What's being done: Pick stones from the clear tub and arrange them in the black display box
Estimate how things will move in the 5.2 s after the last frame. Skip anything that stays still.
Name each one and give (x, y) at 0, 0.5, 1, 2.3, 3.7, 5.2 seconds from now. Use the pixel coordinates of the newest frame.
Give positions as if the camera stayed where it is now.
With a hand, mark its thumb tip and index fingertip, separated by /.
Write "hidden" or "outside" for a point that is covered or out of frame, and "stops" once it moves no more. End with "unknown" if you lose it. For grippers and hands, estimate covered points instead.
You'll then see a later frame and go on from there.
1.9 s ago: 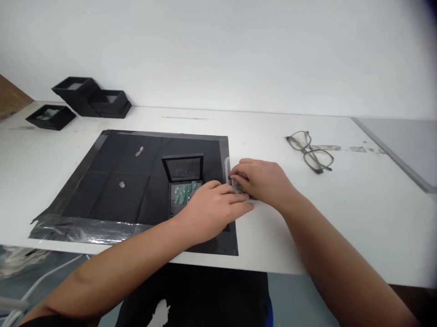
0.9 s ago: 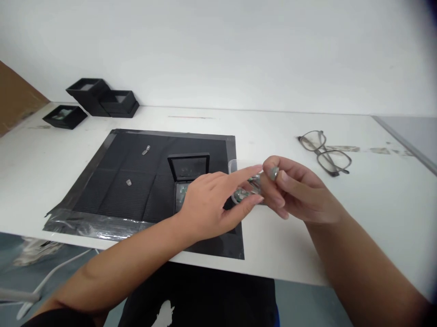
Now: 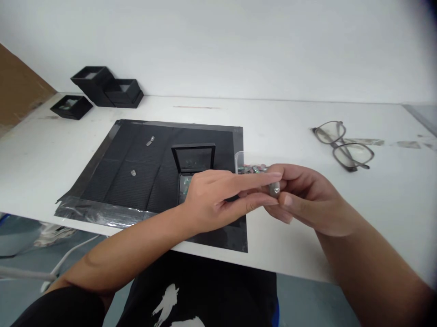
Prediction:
grey-green polished stone: (274, 189) (272, 191) (261, 199) (215, 219) (209, 205) (207, 199)
left hand: (277, 201)/(277, 181) (273, 201)/(268, 187) (273, 215)/(256, 212) (217, 220)/(208, 226) (176, 142)/(168, 127) (188, 155)/(188, 152)
right hand: (278, 196)/(275, 201) (272, 193)/(267, 200) (272, 163)/(275, 163) (215, 227)/(203, 214) (212, 210)/(208, 205) (214, 202)/(205, 202)

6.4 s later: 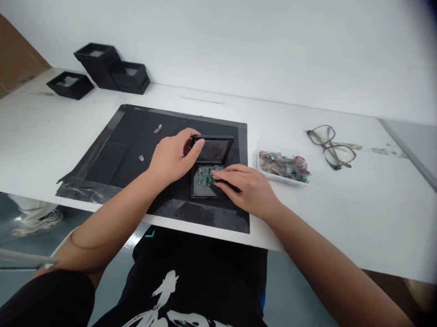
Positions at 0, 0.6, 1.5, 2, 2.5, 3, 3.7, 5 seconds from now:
glossy green oval stone: hidden hidden (270, 150) (288, 140) (299, 130) (294, 132) (274, 169) (236, 200)
left hand: (202, 141)/(200, 138) (194, 133)/(192, 124) (198, 136)/(202, 117) (199, 137)/(204, 121) (201, 139)/(208, 123) (200, 143)/(206, 128) (230, 185)/(234, 171) (227, 198)/(232, 198)
right hand: (220, 182)/(211, 175) (280, 146)/(278, 142) (268, 156)/(276, 157) (289, 142)/(286, 143) (295, 132)/(295, 134) (293, 128)/(294, 140) (272, 174)/(273, 181) (236, 200)/(239, 196)

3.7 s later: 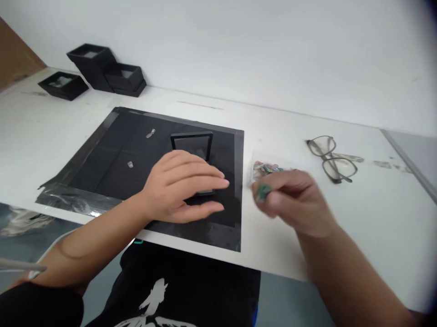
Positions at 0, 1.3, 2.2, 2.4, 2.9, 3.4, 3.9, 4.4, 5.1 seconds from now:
glossy green oval stone: (263, 192) (224, 221) (206, 179) stops
left hand: (217, 203)/(222, 188) (214, 216)/(218, 217) (183, 196)/(190, 175) (183, 197)/(188, 179) (180, 187)/(184, 173) (181, 180)/(182, 166) (180, 179)/(183, 165) (181, 183)/(188, 171) (180, 181)/(185, 171)
right hand: (261, 196)/(261, 203) (224, 218)/(226, 215) (204, 174)/(211, 182) (204, 173)/(213, 179) (203, 183)/(207, 180) (202, 170)/(199, 165) (202, 169)/(194, 169) (204, 167)/(194, 171) (196, 166)/(197, 168)

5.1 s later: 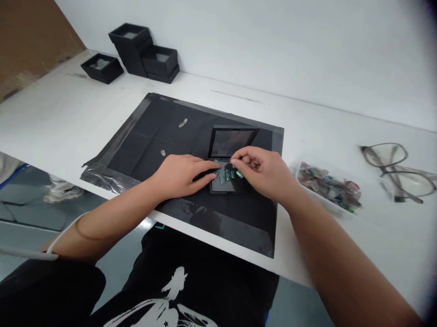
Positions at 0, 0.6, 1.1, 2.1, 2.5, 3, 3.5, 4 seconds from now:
small green stone: (231, 162) (261, 148) (238, 161) hidden hidden hidden hidden hidden
left hand: (214, 176)/(218, 166) (219, 171)/(222, 161) (219, 166)/(218, 164) (211, 156)/(207, 159) (213, 159)/(209, 160) (214, 161)/(211, 161) (216, 167)/(214, 166) (215, 166)/(214, 165)
right hand: (233, 161)/(233, 163) (260, 146)/(263, 158) (243, 160)/(244, 164) (237, 174)/(236, 174) (232, 173)/(230, 172) (238, 167)/(237, 169) (241, 166)/(240, 168) (236, 168)/(236, 171)

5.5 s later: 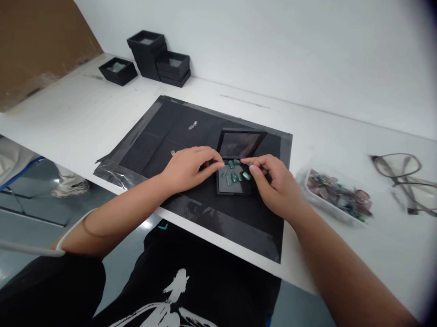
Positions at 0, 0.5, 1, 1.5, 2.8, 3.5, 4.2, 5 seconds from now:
left hand: (223, 165)/(220, 164) (223, 166)/(220, 165) (224, 164)/(220, 164) (225, 164)/(220, 164) (223, 167)/(220, 166) (224, 168)/(221, 169) (201, 153)/(196, 160) (224, 196)/(235, 199)
right hand: (251, 167)/(252, 172) (247, 173)/(245, 176) (252, 173)/(251, 175) (246, 174)/(247, 177) (249, 173)/(247, 173) (247, 175)/(248, 178) (253, 175)/(259, 180) (232, 203)/(238, 211)

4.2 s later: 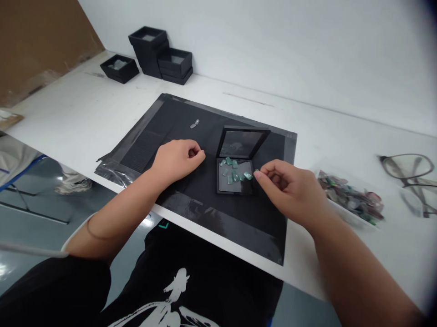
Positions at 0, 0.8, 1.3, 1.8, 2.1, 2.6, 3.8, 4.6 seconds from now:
green polished stone: hidden (236, 201) (231, 202) (228, 167) (228, 165) (235, 163) hidden hidden
left hand: (203, 152)/(198, 159) (226, 197)/(238, 200) (231, 210)/(228, 201) (223, 177)/(216, 174) (220, 172)/(214, 170) (220, 171)/(216, 170) (220, 164)/(213, 163) (220, 164)/(213, 163)
right hand: (257, 175)/(262, 180) (235, 204)/(240, 212) (230, 204)/(237, 207) (231, 166)/(235, 165) (233, 166)/(236, 166) (244, 167)/(238, 164) (233, 162)/(229, 159) (232, 161)/(238, 170)

